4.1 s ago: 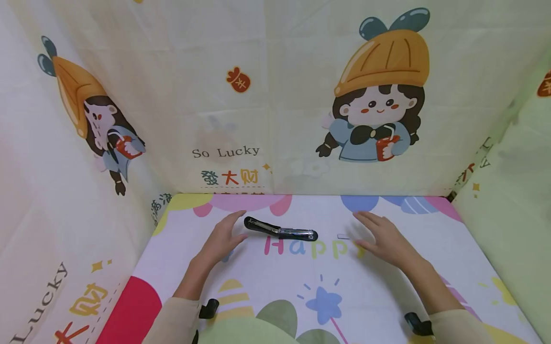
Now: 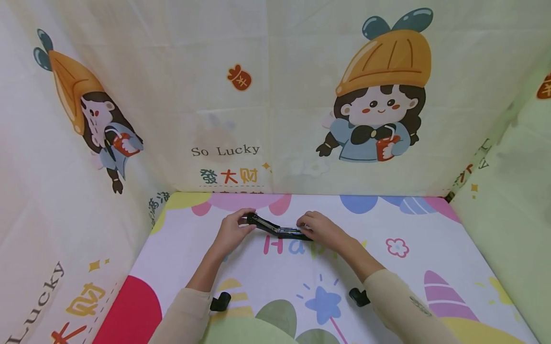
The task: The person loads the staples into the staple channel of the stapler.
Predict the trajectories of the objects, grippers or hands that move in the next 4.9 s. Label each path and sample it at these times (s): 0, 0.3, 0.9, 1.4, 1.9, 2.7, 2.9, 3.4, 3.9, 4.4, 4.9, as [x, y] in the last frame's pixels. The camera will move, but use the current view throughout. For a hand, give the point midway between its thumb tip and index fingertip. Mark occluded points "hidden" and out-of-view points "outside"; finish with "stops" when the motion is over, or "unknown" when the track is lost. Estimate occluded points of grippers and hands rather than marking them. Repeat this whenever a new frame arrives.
small strip of metal staples: [300, 227] [294, 228] [289, 228] [288, 229] [287, 229] [288, 230] [287, 230] hidden hidden hidden hidden
right hand: [299, 231] [293, 231] [289, 234] [288, 234] [288, 236] [288, 236] [288, 235] [290, 237] [300, 237] [303, 237] [310, 235]

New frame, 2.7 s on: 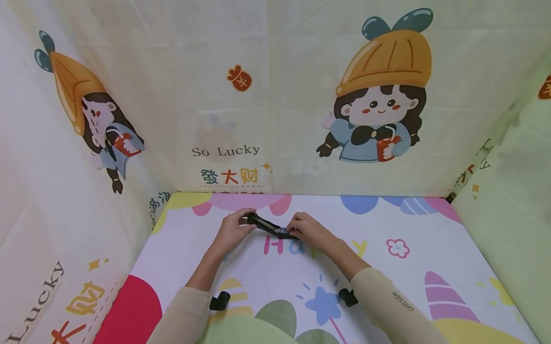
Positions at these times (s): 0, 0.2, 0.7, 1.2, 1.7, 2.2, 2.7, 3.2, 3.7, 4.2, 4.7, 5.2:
black stapler: [282, 232] [282, 232] [281, 231] [281, 232] [281, 232] [281, 232] [281, 232] [284, 231] [288, 229] [291, 229] [294, 228] [297, 228]
left hand: [255, 221] [255, 221] [255, 221] [255, 221] [255, 221] [256, 221] [257, 220] [263, 218] [275, 219] [286, 219] [294, 222] [300, 224]
right hand: [288, 236] [288, 235] [290, 237] [300, 237] [303, 238] [310, 235] stops

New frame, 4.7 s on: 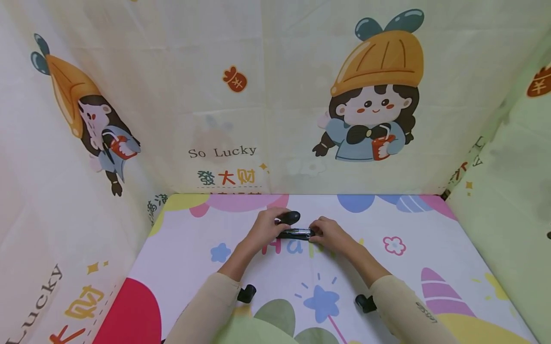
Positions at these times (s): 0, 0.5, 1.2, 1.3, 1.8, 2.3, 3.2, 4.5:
left hand: [291, 222] [298, 224] [302, 227] [303, 229] [303, 230] [302, 230] [303, 232] [301, 228]

